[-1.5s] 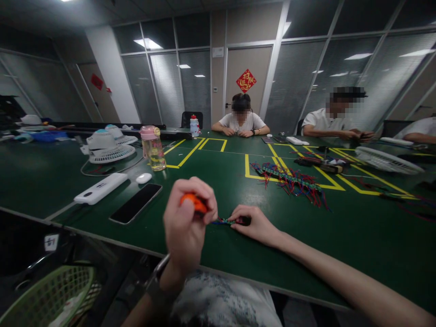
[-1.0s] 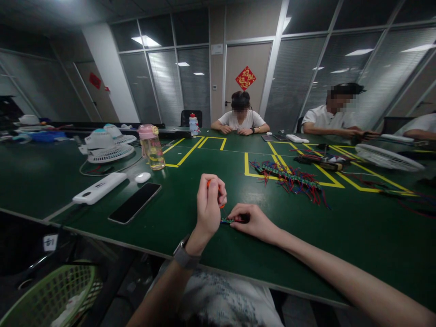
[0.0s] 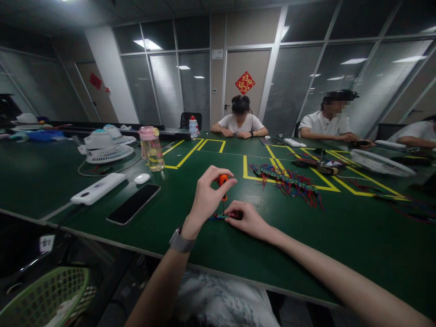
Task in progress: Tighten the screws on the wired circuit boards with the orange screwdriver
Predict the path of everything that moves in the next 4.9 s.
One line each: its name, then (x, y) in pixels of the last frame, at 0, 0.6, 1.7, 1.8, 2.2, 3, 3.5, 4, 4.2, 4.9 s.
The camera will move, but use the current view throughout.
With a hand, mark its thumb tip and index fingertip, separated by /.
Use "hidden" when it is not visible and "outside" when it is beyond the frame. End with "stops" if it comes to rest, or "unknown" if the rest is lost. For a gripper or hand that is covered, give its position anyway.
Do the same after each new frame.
left hand: (233, 178)/(235, 176) (223, 176)/(231, 170) (224, 178)/(227, 173) (221, 176)/(229, 170) (222, 176)/(229, 171) (226, 179)/(228, 175) (219, 177)/(227, 169) (220, 176)/(227, 167) (224, 179)/(226, 170) (220, 177)/(225, 166)

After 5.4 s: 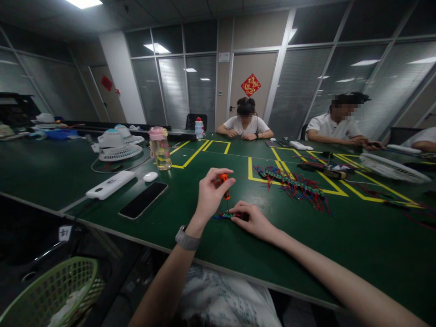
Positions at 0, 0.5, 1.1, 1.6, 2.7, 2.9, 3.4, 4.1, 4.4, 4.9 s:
orange screwdriver: (226, 189) (227, 187) (226, 188) (227, 188) (234, 189) stops
left hand: (233, 179)/(233, 171) (227, 174)/(232, 168) (231, 176)/(231, 167) (231, 176)/(233, 170) (182, 194)/(173, 187) (182, 194)/(172, 187) (183, 194)/(173, 186) (184, 194)/(169, 184) (183, 194)/(168, 185) (186, 192)/(176, 178)

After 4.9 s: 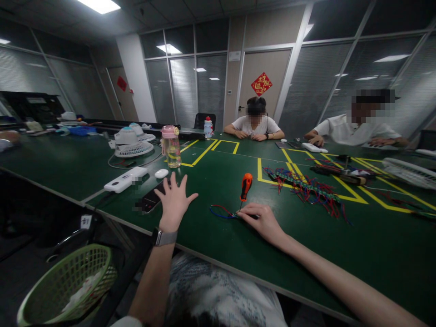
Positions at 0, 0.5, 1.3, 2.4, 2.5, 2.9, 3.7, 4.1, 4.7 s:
orange screwdriver: (246, 189) (249, 189) (239, 189) hidden hidden (244, 183) (239, 183) stops
left hand: (196, 190)/(187, 176) (249, 184)/(261, 173) (246, 179)/(249, 173) (259, 186)/(264, 179) (258, 185)/(267, 177) (250, 175)/(261, 168) (242, 172)/(248, 165) (244, 174)/(248, 165) (240, 170)/(245, 163)

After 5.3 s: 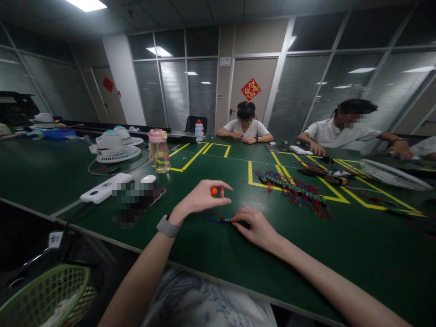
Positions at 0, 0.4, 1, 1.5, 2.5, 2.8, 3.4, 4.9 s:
orange screwdriver: (213, 192) (224, 213) (225, 214) (203, 183) (196, 180) (196, 180) (198, 183) (203, 186)
small circuit board with red and blue wires: (226, 221) (229, 220) (229, 220) (225, 213) (327, 220) (322, 227) (321, 230) (306, 191)
left hand: (229, 200)/(230, 191) (226, 224)/(230, 220) (226, 225)/(231, 220) (221, 193)/(221, 185) (213, 177)/(213, 179) (212, 177)/(214, 180) (214, 179)/(216, 183) (218, 183)/(218, 187)
right hand: (235, 223)/(230, 224) (236, 222)/(232, 225) (237, 222)/(232, 226) (236, 217)/(234, 218) (325, 223)/(323, 223) (324, 229)/(325, 231) (321, 234)/(318, 236) (306, 190)/(302, 189)

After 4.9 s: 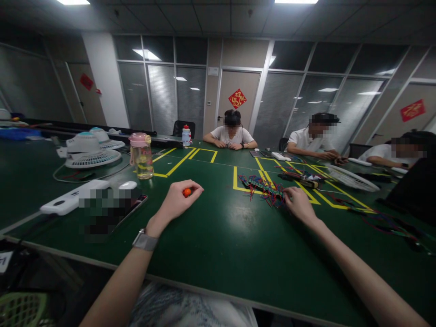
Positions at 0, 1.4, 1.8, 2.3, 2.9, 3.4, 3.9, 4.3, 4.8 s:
orange screwdriver: (187, 193) (192, 195) (195, 193) (198, 191) (199, 192) (199, 193) (201, 193) (201, 194) (212, 201)
small circuit board with red and blue wires: (281, 194) (294, 202) stops
small circuit board with red and blue wires: hidden (232, 186) (213, 201) (205, 235) stops
left hand: (202, 189)/(203, 193) (203, 192)/(204, 195) (198, 182)/(204, 178) (195, 179)/(199, 184) (205, 186)/(206, 189) (205, 186)/(207, 190) (207, 187)/(209, 191) (207, 188)/(209, 191) (218, 193)/(222, 186)
right hand: (285, 193)/(281, 192) (235, 186)/(235, 187) (215, 203)/(213, 204) (212, 238)/(205, 237) stops

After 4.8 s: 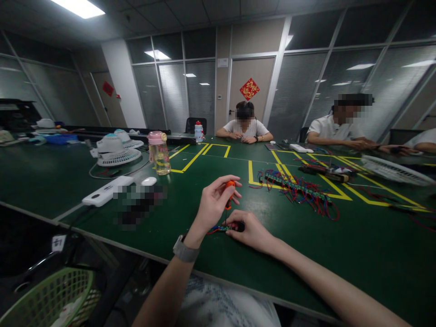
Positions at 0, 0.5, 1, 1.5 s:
left hand: (236, 187)/(240, 180) (234, 186)/(234, 181) (232, 181)/(235, 178) (226, 178)/(235, 174)

